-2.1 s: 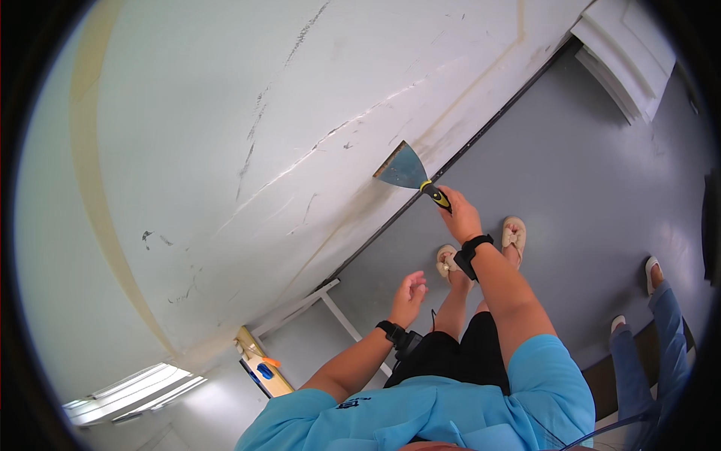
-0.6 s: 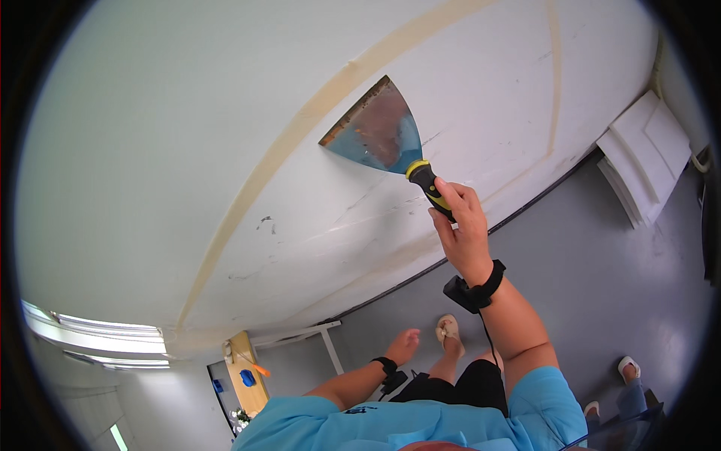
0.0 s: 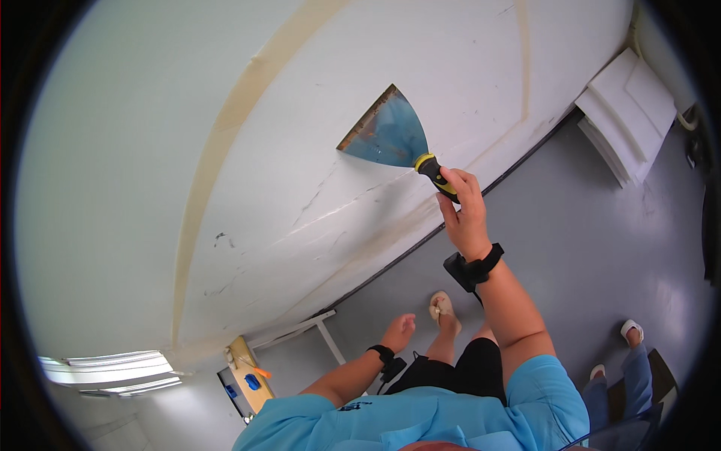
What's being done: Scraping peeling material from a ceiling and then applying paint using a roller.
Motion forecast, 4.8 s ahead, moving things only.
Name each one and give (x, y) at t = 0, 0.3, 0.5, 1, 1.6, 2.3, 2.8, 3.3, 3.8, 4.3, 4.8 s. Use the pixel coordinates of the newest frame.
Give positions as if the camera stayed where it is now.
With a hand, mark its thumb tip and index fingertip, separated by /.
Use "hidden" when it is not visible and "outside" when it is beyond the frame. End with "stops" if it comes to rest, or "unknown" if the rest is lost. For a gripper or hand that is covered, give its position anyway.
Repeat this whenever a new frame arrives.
metal scraper with black and yellow handle: (408, 152) (440, 160) (457, 167) (476, 174) (483, 176) (571, 391) hidden (531, 6) (535, 0) (537, 59) (547, 6)
left hand: (413, 324)/(414, 316) (417, 318)/(417, 310) (419, 317)/(419, 309) (418, 317)/(418, 310) (421, 310)/(421, 301) (329, 361)/(332, 349) (330, 420)/(334, 410) outside/(154, 440) outside/(192, 442) (301, 421)/(295, 381) (178, 447)/(194, 403)
right hand: (442, 194)/(443, 168) (467, 199)/(468, 175) (477, 204)/(480, 182) (494, 209)/(495, 189) (499, 211)/(500, 192) (575, 415)/(582, 397) unknown

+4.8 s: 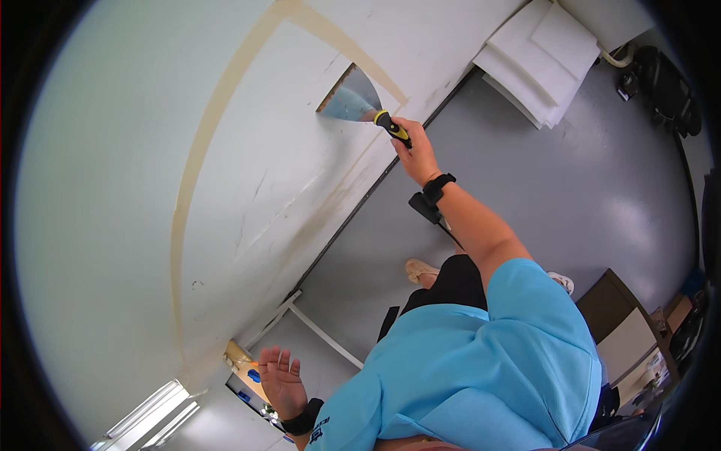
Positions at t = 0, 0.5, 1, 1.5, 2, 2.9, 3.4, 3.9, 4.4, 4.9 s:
metal scraper with black and yellow handle: (370, 109) (385, 133) (394, 134) (401, 141) (400, 160) (349, 303) (287, 419) (273, 413) (231, 409) (192, 391)
left hand: (268, 361)/(267, 348) (298, 324)/(298, 314) (302, 315)/(299, 306) (309, 310)/(306, 301) (307, 330)/(305, 321) (301, 398)/(297, 395) (304, 419)/(301, 411) (281, 415)/(280, 410) (238, 410)/(237, 406) (196, 397)/(197, 394)
right hand: (395, 142)/(396, 123) (403, 156)/(403, 140) (411, 155)/(410, 140) (416, 161)/(415, 147) (415, 176)/(411, 163) (363, 315)/(356, 304) (304, 421)/(288, 417) (287, 415)/(274, 409) (275, 361)/(272, 355) (320, 357)/(321, 351)

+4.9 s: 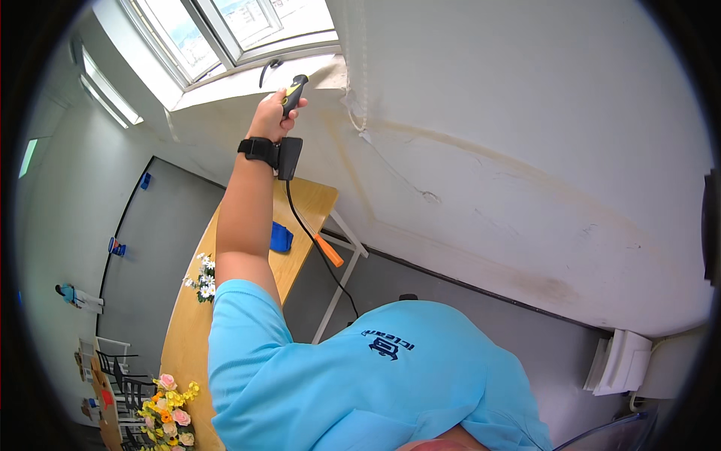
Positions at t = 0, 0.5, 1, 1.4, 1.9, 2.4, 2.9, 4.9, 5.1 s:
folded blue cloth: (279, 238) (279, 238) (271, 227) (259, 202) (343, 170) (366, 148) (282, 218) (271, 231) (271, 231)
paint roller with orange handle: (312, 233) (312, 233) (312, 233) (312, 233) (312, 233) (312, 233) (312, 233) (334, 257) (370, 253)
left hand: (284, 89)/(295, 94) (259, 118)/(264, 118) (291, 242)/(282, 227) (256, 189)/(236, 185) (310, 156)/(309, 155) (333, 138)/(328, 134) (273, 204)/(256, 214) (384, 384)/(383, 376) (389, 383)/(390, 373)
right hand: (500, 360)/(503, 355) (477, 381)/(480, 378) (476, 374)/(479, 373) (465, 382)/(468, 380) (454, 380)/(458, 378) (451, 383)/(456, 381) (455, 385)/(459, 383) (417, 372)/(416, 354) (394, 377)/(393, 356)

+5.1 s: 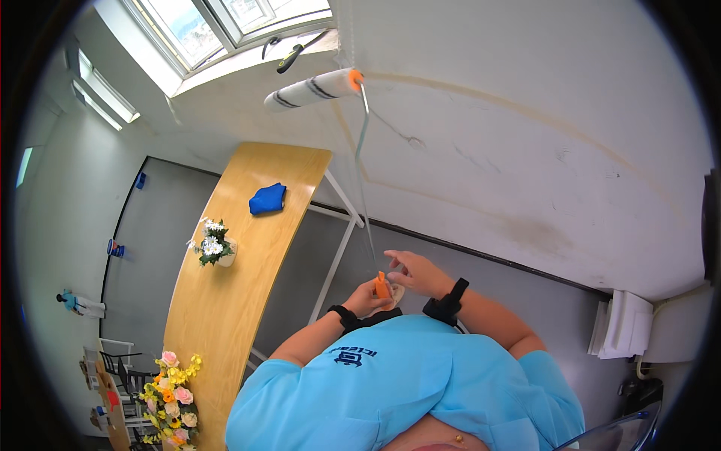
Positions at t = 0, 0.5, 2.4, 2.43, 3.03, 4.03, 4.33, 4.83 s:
paint roller with orange handle: (362, 186) (361, 161) (338, 116) (339, 117) (347, 132) (353, 149) (354, 152) (359, 161)
left hand: (391, 300)/(390, 290) (353, 225)/(361, 210) (338, 195)/(346, 185) (338, 199)/(346, 189) (344, 216)/(347, 213) (346, 229)/(349, 227) (346, 231)/(348, 228) (348, 242)/(351, 240)
right hand: (393, 274)/(390, 254) (369, 246)/(373, 245) (342, 186)/(344, 183) (341, 186)/(343, 184) (343, 198)/(345, 196) (346, 213)/(349, 214) (346, 215)/(349, 216) (348, 223)/(351, 224)

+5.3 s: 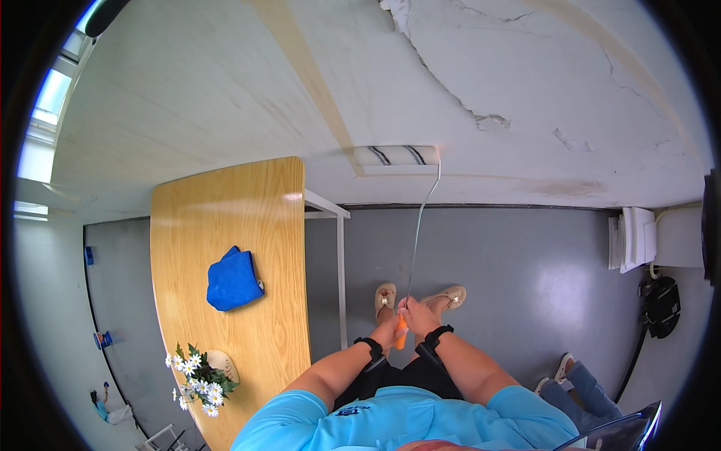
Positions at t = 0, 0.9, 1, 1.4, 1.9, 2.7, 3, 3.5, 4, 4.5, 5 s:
paint roller with orange handle: (419, 223) (418, 241) (419, 240) (428, 245) (503, 241) (557, 214) (551, 213) (533, 211) (533, 222) (535, 235) (527, 243)
left hand: (405, 329)/(404, 322) (413, 338)/(411, 334) (413, 337)/(411, 334) (418, 345)/(418, 333) (458, 345)/(457, 332) (505, 364)/(500, 346) (503, 361)/(498, 344) (513, 358)/(511, 346) (531, 326)/(530, 302) (549, 290)/(549, 268) (540, 292)/(541, 273)
right hand: (402, 309)/(405, 305) (410, 314)/(409, 311) (409, 313)/(409, 310) (416, 321)/(416, 320) (465, 332)/(465, 327) (521, 351)/(517, 345) (519, 348)/(514, 337) (497, 368)/(493, 345) (491, 368)/(491, 349) (487, 372)/(487, 352) (482, 373)/(483, 356)

